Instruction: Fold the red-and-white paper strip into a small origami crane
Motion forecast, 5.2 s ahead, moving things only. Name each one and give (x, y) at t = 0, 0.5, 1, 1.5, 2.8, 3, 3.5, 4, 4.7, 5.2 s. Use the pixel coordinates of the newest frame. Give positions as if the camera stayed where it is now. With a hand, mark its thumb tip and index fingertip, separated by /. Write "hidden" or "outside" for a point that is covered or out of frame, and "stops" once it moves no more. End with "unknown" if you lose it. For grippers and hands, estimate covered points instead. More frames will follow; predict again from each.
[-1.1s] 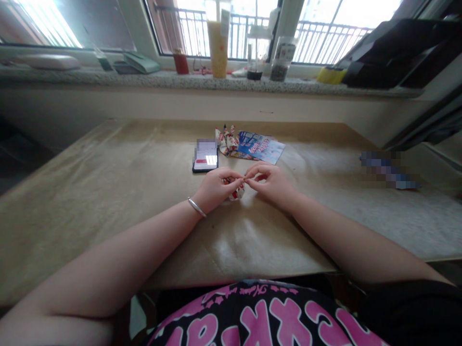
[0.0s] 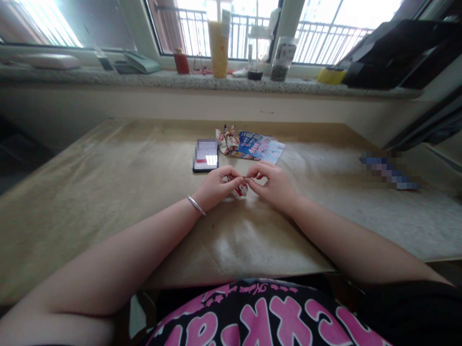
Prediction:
left hand: (244, 181)/(240, 183) (249, 187)/(246, 191) (246, 187)/(246, 190) (249, 191)/(249, 192) (246, 183)/(248, 184) (245, 183)/(247, 181) (245, 181)/(245, 179) (243, 178)/(242, 177) (243, 178)/(241, 180) (241, 177)/(240, 181)

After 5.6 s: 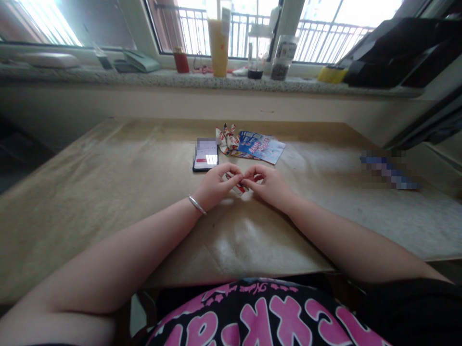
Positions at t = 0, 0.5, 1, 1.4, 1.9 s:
red-and-white folded paper piece: (240, 187) (242, 176) (239, 172) stops
left hand: (242, 177)/(240, 179) (244, 180)/(239, 163) (243, 180)/(238, 167) stops

